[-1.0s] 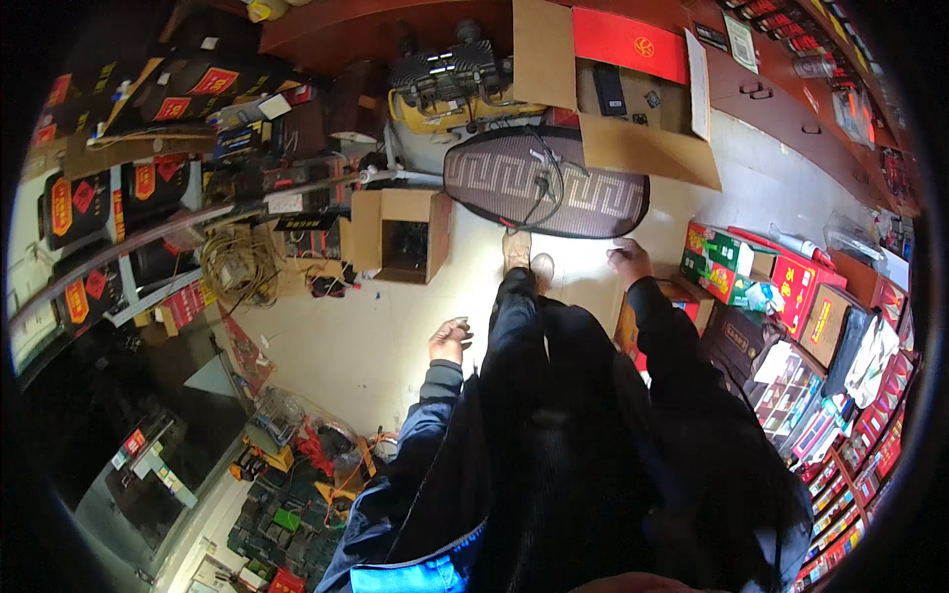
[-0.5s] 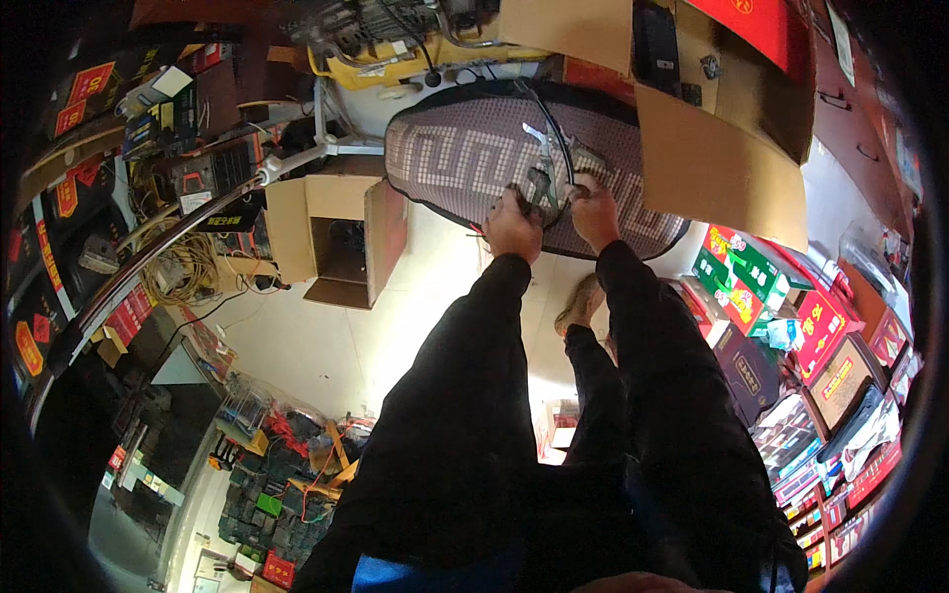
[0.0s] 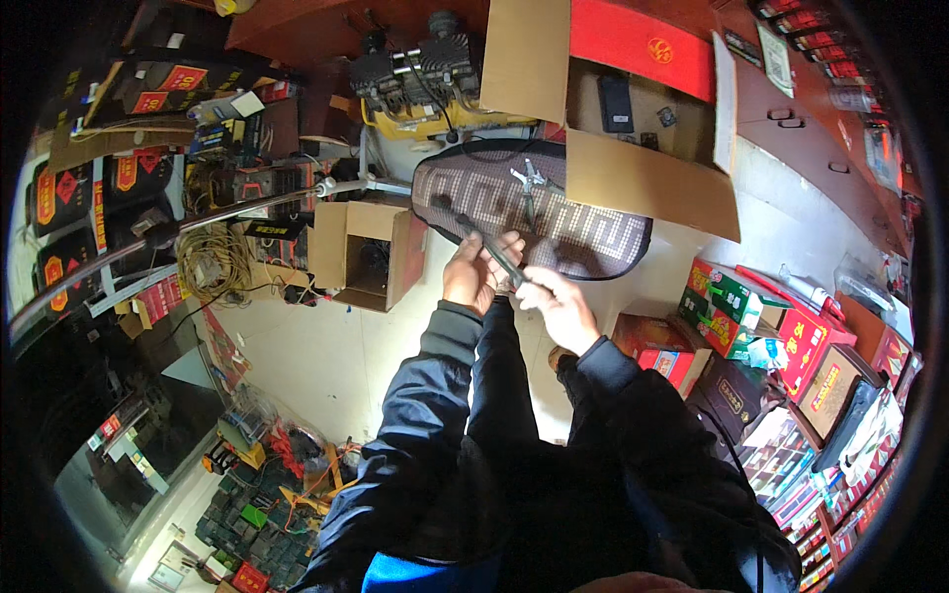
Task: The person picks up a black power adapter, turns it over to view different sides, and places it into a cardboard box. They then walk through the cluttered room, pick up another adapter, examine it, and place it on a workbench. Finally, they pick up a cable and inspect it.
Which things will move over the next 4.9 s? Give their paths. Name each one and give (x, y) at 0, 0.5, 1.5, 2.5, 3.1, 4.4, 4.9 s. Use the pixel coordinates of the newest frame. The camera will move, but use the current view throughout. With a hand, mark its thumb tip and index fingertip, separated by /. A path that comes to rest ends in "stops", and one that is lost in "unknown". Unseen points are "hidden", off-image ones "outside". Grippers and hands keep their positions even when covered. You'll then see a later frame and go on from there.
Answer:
black power cable bundle: (489, 248) (496, 373) (432, 292) (373, 577) (371, 583) outside (405, 592)
left hand: (469, 236)/(489, 236) (433, 333)/(450, 355) (421, 312)/(433, 333) (308, 568)/(296, 542) outside (358, 575)/(366, 564) (352, 588)/outside
right hand: (529, 288)/(522, 274) (541, 343)/(542, 337) (463, 237)/(466, 228) (558, 519)/(551, 504) (517, 490)/(521, 474) outside/(428, 592) (483, 532)/(476, 525)

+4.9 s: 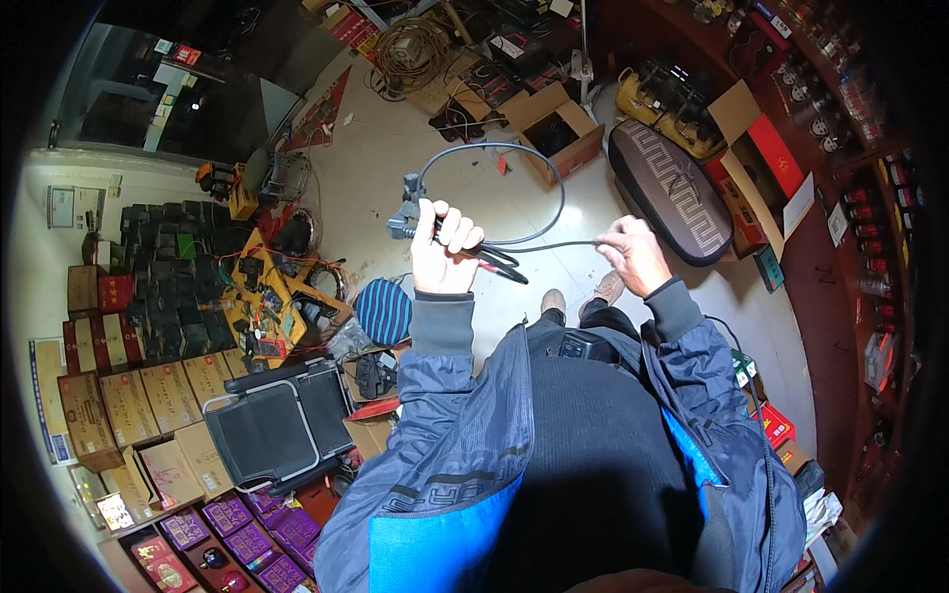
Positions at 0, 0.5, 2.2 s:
black power cable bundle: (489, 242) (516, 261) (505, 228)
left hand: (423, 201)/(440, 215) (478, 221)/(492, 242) (473, 192)/(512, 201)
right hand: (603, 250)/(601, 241) (610, 196)/(606, 180) (593, 191)/(587, 179)

